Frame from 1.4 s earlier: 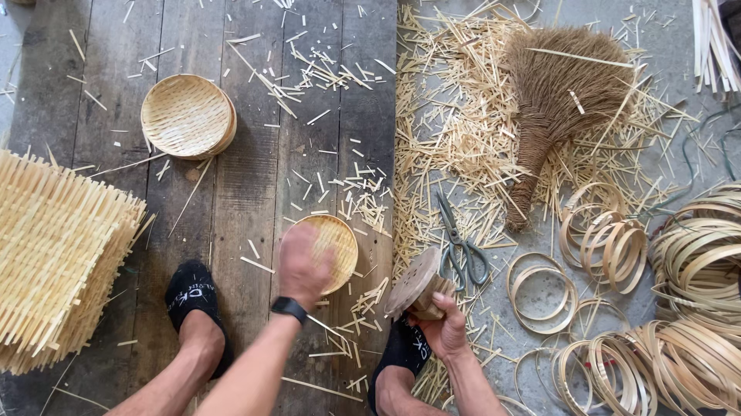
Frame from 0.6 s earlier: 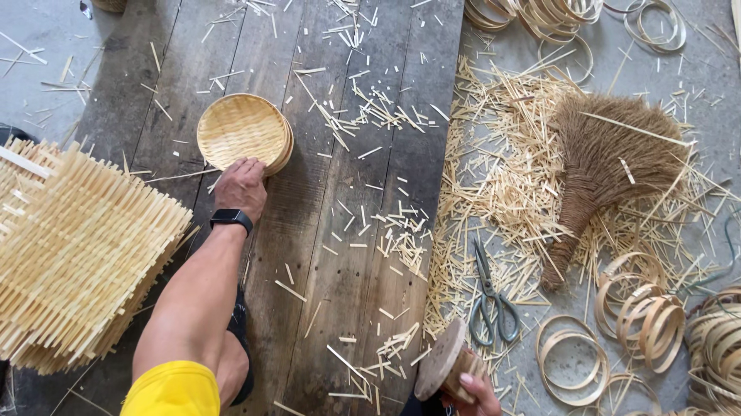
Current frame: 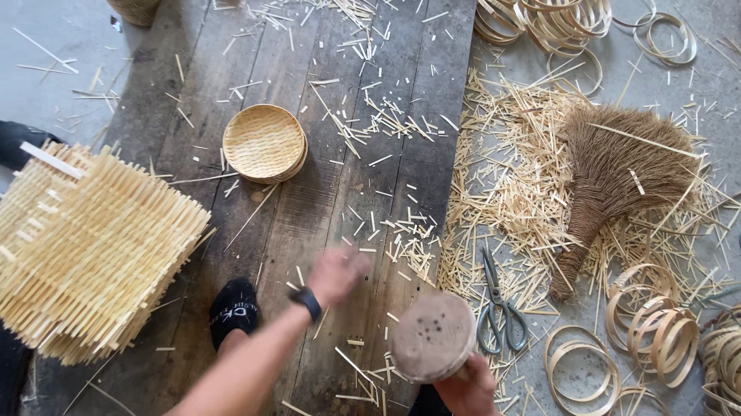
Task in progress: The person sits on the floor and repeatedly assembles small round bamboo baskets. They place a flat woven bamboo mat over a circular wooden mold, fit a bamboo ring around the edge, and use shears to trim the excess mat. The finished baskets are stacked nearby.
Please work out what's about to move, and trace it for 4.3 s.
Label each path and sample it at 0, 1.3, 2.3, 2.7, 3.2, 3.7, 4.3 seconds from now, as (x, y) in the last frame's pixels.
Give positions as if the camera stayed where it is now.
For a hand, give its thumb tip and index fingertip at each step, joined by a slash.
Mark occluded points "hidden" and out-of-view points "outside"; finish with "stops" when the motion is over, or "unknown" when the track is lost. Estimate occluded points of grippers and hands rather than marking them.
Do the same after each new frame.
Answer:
small round bamboo basket: (263, 141) (261, 148) (262, 152) (266, 155) (270, 159) (276, 136) (276, 136)
round wooden mold: (433, 337) (377, 318) stops
left hand: (365, 261)/(355, 251) (224, 163)/(220, 162) (224, 164)/(214, 157) (225, 167)/(214, 160) (228, 171)/(223, 166) (253, 182)/(227, 164) (164, 280)/(96, 225)
right hand: (470, 353)/(442, 321) (297, 136)/(301, 136) (293, 138)/(293, 140) (293, 140)/(293, 142) (294, 141)/(293, 140) (323, 149)/(325, 144) (488, 405)/(485, 385)

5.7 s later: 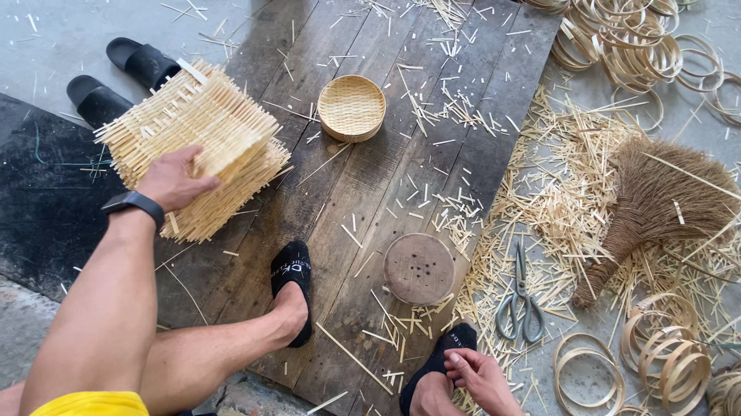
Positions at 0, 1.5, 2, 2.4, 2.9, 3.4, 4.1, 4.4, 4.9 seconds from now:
woven bamboo mat: (203, 133) (426, 261) stops
bamboo ring: (587, 370) (587, 370) (587, 370) (587, 370) (587, 370) (589, 362) (537, 327) (491, 360) (470, 297)
left hand: (219, 179)/(197, 144) (391, 251)/(376, 232) (408, 293)/(404, 294) (405, 295)/(403, 289) (408, 298)/(407, 303) (457, 347)/(451, 341) (523, 273)/(528, 283) (486, 240)/(486, 296) (453, 224)/(471, 253)
right hand: (454, 356)/(446, 355) (455, 277)/(456, 273) (459, 273)/(461, 270) (460, 272)/(461, 268) (567, 318)/(580, 331) (582, 376)/(580, 378) (595, 325)/(614, 295) (499, 311)/(505, 293) (521, 267)/(517, 256)

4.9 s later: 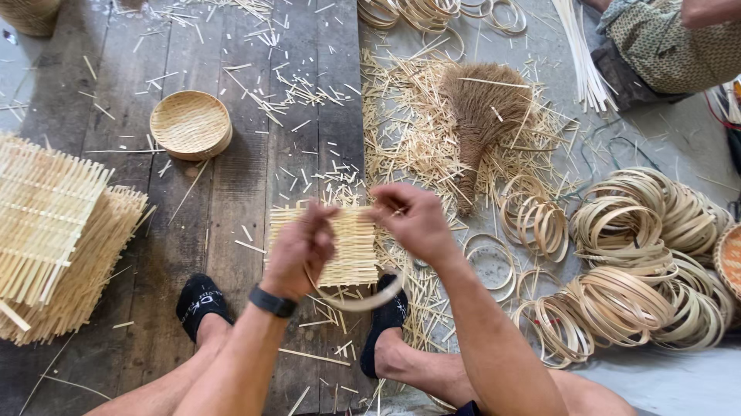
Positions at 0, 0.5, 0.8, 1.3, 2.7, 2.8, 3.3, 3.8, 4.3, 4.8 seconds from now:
woven bamboo mat: (330, 246) (330, 246) (330, 246) (330, 246) (330, 246) (330, 246) (315, 247) (329, 233) (330, 233) (323, 244)
bamboo ring: (354, 259) (338, 255) (332, 253) (325, 250) (318, 250) (319, 251) (317, 252) (324, 241) (327, 241) (323, 249)
left hand: (305, 204)/(334, 221) (301, 200)/(294, 223) (287, 201)/(285, 221) (290, 247)/(286, 235) (283, 251)/(279, 245) (283, 252)/(279, 246) (285, 243)/(280, 236) (317, 215)/(318, 213) stops
right hand: (370, 214)/(369, 206) (384, 207)/(370, 238) (377, 210)/(366, 235) (356, 241)/(360, 234) (351, 241)/(354, 237) (352, 241)/(354, 238) (334, 248)/(344, 228) (312, 265)/(307, 228) (304, 278)/(306, 231) (329, 213)/(329, 213)

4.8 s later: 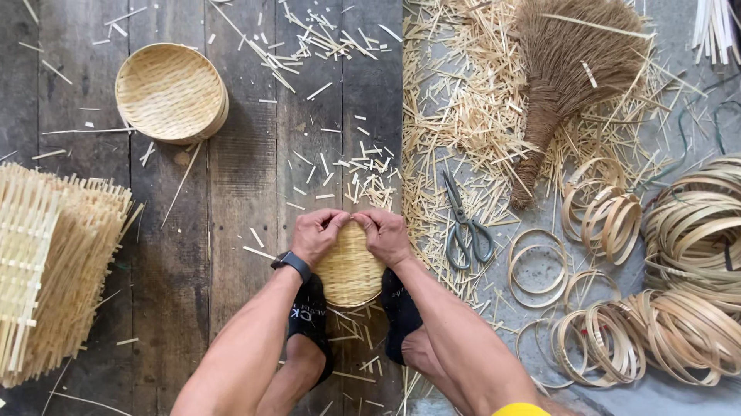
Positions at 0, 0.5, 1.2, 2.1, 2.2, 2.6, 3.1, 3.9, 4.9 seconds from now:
round wooden mold: hidden (395, 255) (349, 266) (379, 263) stops
woven bamboo mat: (348, 263) (349, 267) (341, 236) (371, 230) (370, 229) (373, 225) (378, 226) (358, 230) (367, 226)
metal shears: (462, 221) (462, 221) (455, 231) (427, 255) (429, 253) stops
left hand: (344, 215)/(343, 213) (361, 252)/(357, 227) (380, 271)/(336, 242) (392, 289)/(375, 238) (388, 293)/(378, 240) (390, 295)/(381, 239) (383, 292)/(373, 237) (385, 298)/(392, 248) (393, 284)/(370, 239)
right hand: (357, 217)/(357, 216) (451, 212)/(436, 210) (456, 270)/(476, 246) (440, 263)/(454, 260) (452, 260)/(457, 260) stops

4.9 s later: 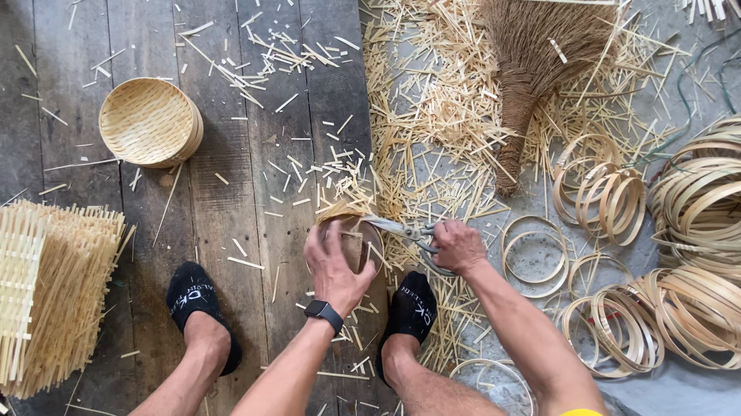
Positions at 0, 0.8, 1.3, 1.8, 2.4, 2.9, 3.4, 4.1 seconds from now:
round wooden mold: (348, 247) (352, 250) (351, 254) (355, 257) (350, 261) stops
woven bamboo mat: (340, 211) (370, 217) hidden hidden hidden hidden hidden hidden
metal shears: (409, 232) (398, 230) (397, 232) (452, 214) (448, 220) stops
left hand: (367, 264)/(338, 221) (359, 273)/(356, 224) (360, 280)/(372, 238) (362, 251)/(343, 224) (346, 223)/(339, 220) (308, 241)/(305, 238) (313, 264)/(309, 260) (331, 287)/(332, 284)
right hand: (436, 236)/(442, 236) (419, 241)/(429, 233) (427, 238)/(431, 233) (451, 243)/(475, 225) (379, 246)/(382, 247) (377, 263)/(380, 259) (378, 260)/(376, 258) (390, 260)/(396, 253)

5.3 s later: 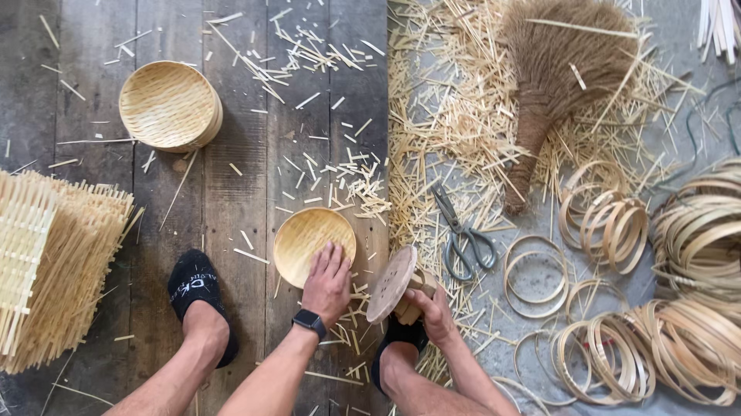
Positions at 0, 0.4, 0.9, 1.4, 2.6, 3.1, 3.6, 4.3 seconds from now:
woven bamboo mat: (314, 246) (206, 125) (174, 107) stops
woven bamboo mat: (20, 260) (20, 260) (20, 260) (20, 260) (318, 227) (365, 253) (357, 252) (351, 249)
left hand: (349, 275)/(347, 252) (216, 172)/(229, 161) (192, 147)/(199, 136) (230, 163)/(220, 139) (294, 290)/(313, 260) (313, 262)/(277, 240) (321, 255)/(315, 243) (320, 251)/(310, 239)
right hand: (415, 293)/(400, 281) (419, 289)/(403, 285) (419, 291)/(403, 284) (416, 281)/(398, 266) (419, 254)/(398, 251) (401, 260)/(405, 248) (397, 254)/(403, 242) (398, 251)/(405, 240)

